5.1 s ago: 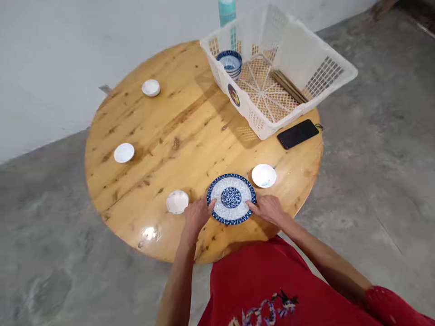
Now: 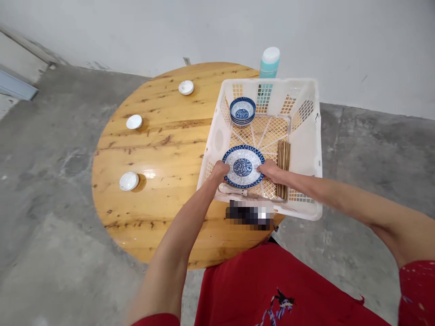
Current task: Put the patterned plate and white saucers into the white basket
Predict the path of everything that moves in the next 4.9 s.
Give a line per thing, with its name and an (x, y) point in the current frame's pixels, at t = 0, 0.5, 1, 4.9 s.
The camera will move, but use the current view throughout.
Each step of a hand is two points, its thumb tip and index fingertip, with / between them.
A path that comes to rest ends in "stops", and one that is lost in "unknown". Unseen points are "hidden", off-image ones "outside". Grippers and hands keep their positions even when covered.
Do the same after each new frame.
right hand: (257, 171)/(259, 168) (258, 173)/(257, 172) (273, 158)/(271, 150) (47, 162)/(52, 162)

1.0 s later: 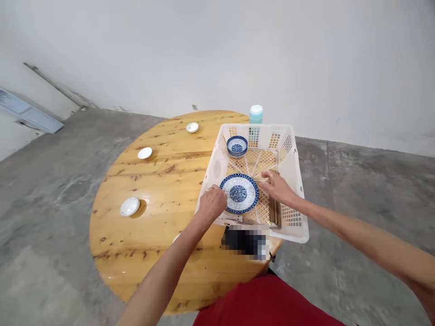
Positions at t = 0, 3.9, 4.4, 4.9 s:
right hand: (263, 184)/(261, 177) (62, 187)/(65, 187) (74, 164)/(77, 164) (93, 151)/(96, 150)

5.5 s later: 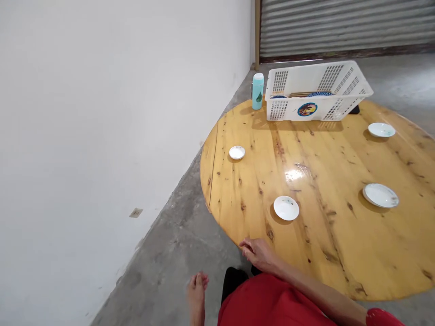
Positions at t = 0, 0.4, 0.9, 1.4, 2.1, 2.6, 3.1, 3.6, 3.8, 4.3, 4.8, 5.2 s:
small white saucer: (237, 152) (237, 152) (236, 151) (238, 154) (286, 203) (286, 204) (286, 210) (301, 241) (314, 252) (431, 299) (429, 222) (391, 190)
left hand: (199, 273)/(204, 275) (205, 189)/(208, 191) (230, 152)/(231, 156) (233, 156)/(232, 157) (276, 197)/(274, 200) (277, 198)/(273, 201) (279, 207)/(281, 208) (294, 233)/(291, 239) (306, 243)/(301, 248) (420, 288)/(412, 294) (423, 217)/(413, 218) (384, 190)/(380, 190)
right hand: (245, 249)/(239, 248) (248, 223)/(244, 223) (243, 216)/(242, 219) (273, 221)/(273, 221) (301, 222)/(298, 222) (294, 211)/(289, 212) (293, 219)/(290, 221) (307, 256)/(302, 255) (323, 268)/(318, 269) outside outside (410, 196)/(398, 195)

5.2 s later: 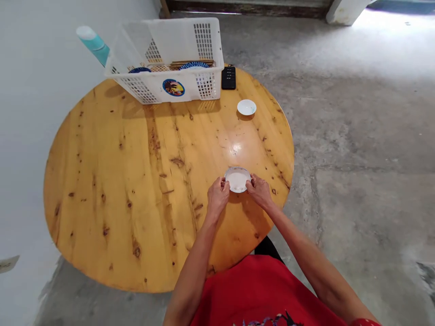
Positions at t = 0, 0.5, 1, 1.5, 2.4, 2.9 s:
small white saucer: (238, 179) (233, 179) (234, 178) (233, 177) (246, 118) (245, 106)
left hand: (227, 183)/(229, 182) (224, 184)/(222, 181) (227, 182)/(224, 179) (226, 180)/(225, 182) (242, 118)/(239, 120) (241, 107)/(236, 110)
right hand: (248, 182)/(247, 181) (243, 178)/(242, 172) (244, 176)/(242, 175) (243, 176)/(242, 176) (254, 113)/(249, 114) (253, 101)/(249, 103)

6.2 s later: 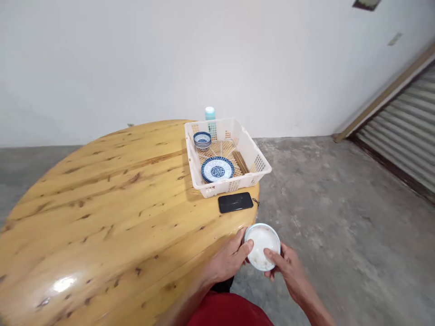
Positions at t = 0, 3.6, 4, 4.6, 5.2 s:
small white saucer: (262, 246) hidden (223, 139) stops

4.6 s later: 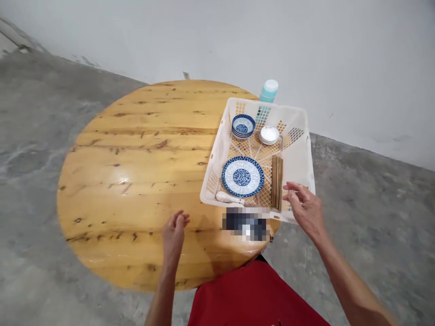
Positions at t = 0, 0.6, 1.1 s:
left hand: (183, 215)/(184, 211) (186, 239)/(190, 235) (182, 237)/(186, 233)
right hand: (290, 193)/(284, 186) (276, 196)/(276, 191) (275, 197)/(274, 195)

